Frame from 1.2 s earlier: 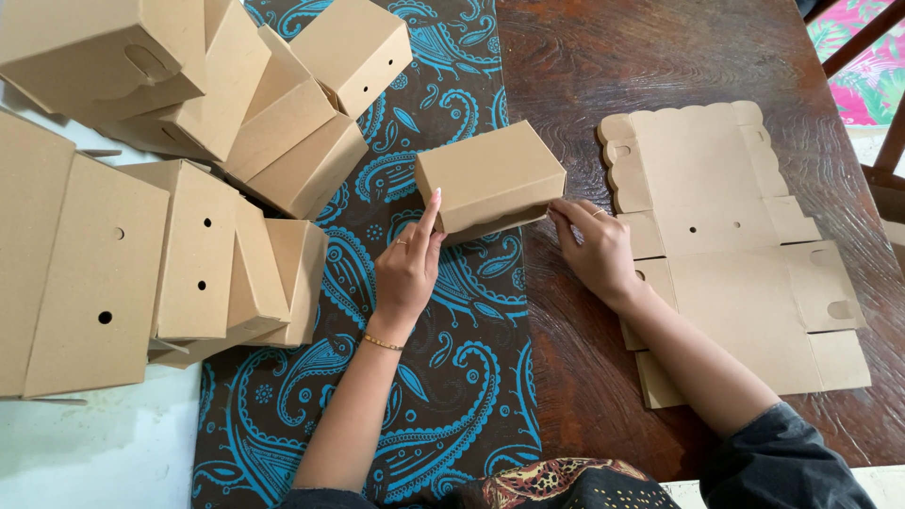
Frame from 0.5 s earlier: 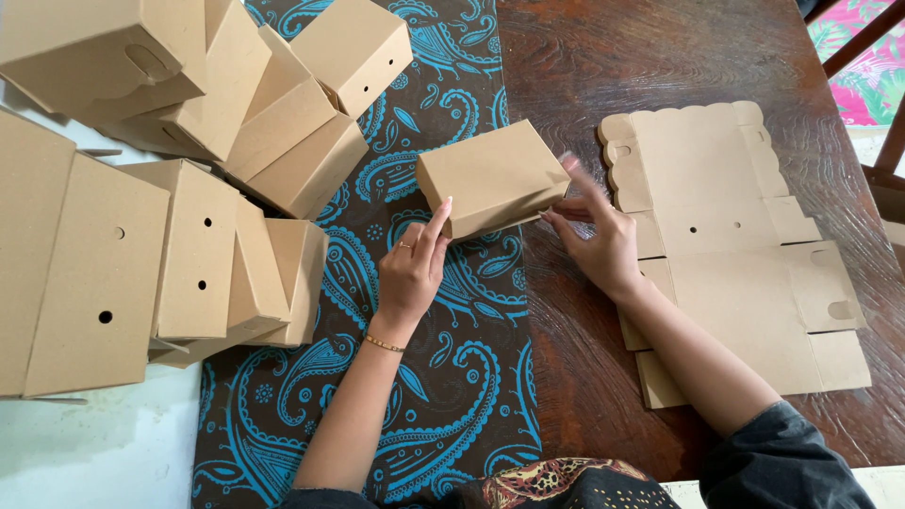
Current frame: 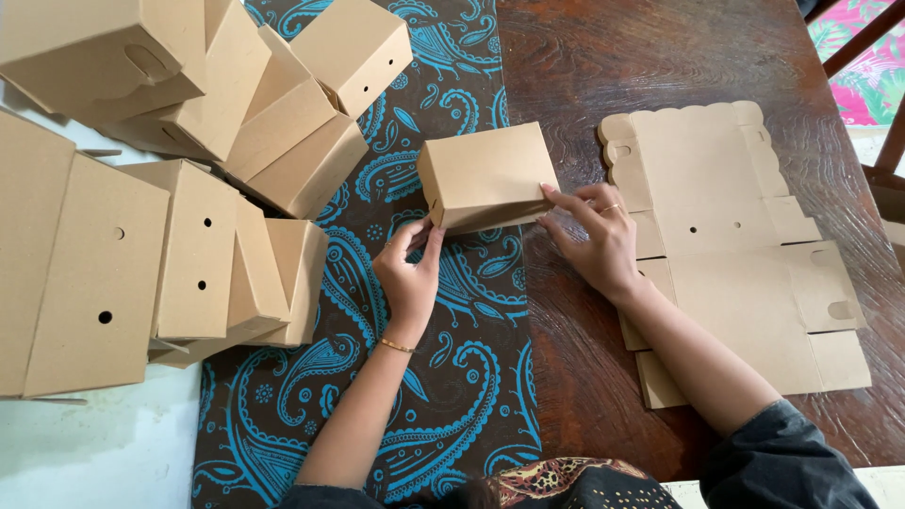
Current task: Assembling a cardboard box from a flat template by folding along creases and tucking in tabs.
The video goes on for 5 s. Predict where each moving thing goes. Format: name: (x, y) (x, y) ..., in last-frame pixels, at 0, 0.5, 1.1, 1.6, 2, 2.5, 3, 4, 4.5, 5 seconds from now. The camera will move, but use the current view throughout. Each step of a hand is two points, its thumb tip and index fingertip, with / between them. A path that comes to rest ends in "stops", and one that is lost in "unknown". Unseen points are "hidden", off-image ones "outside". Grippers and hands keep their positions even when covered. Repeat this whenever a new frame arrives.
folded brown cardboard box: (488, 175) (491, 168) (487, 172) (481, 175) (480, 177) (484, 177) (496, 191) (490, 193) (397, 61) (355, 35)
left hand: (439, 227)/(431, 216) (467, 235)/(434, 200) (461, 237)/(429, 186) (461, 237)/(442, 192) (448, 234)/(442, 200) (465, 243)/(420, 179) (482, 269)/(459, 220) (462, 240)/(440, 204) (402, 99)/(416, 115) (369, 48)/(387, 68)
right hand: (542, 217)/(548, 193) (524, 238)/(520, 190) (524, 240)/(517, 197) (523, 239)/(517, 196) (521, 242)/(515, 198) (537, 223)/(554, 173) (549, 226)/(554, 179) (563, 212)/(557, 184) (569, 203)/(545, 182) (565, 207)/(542, 187)

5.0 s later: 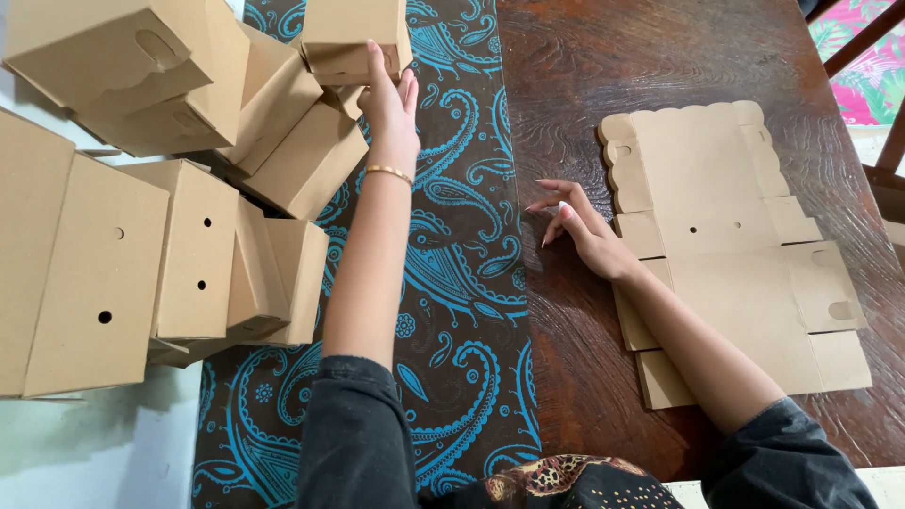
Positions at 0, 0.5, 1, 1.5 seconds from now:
left hand: (368, 47)/(386, 67) (399, 48)/(412, 54) (304, 102)/(313, 90) (346, 146)/(362, 141)

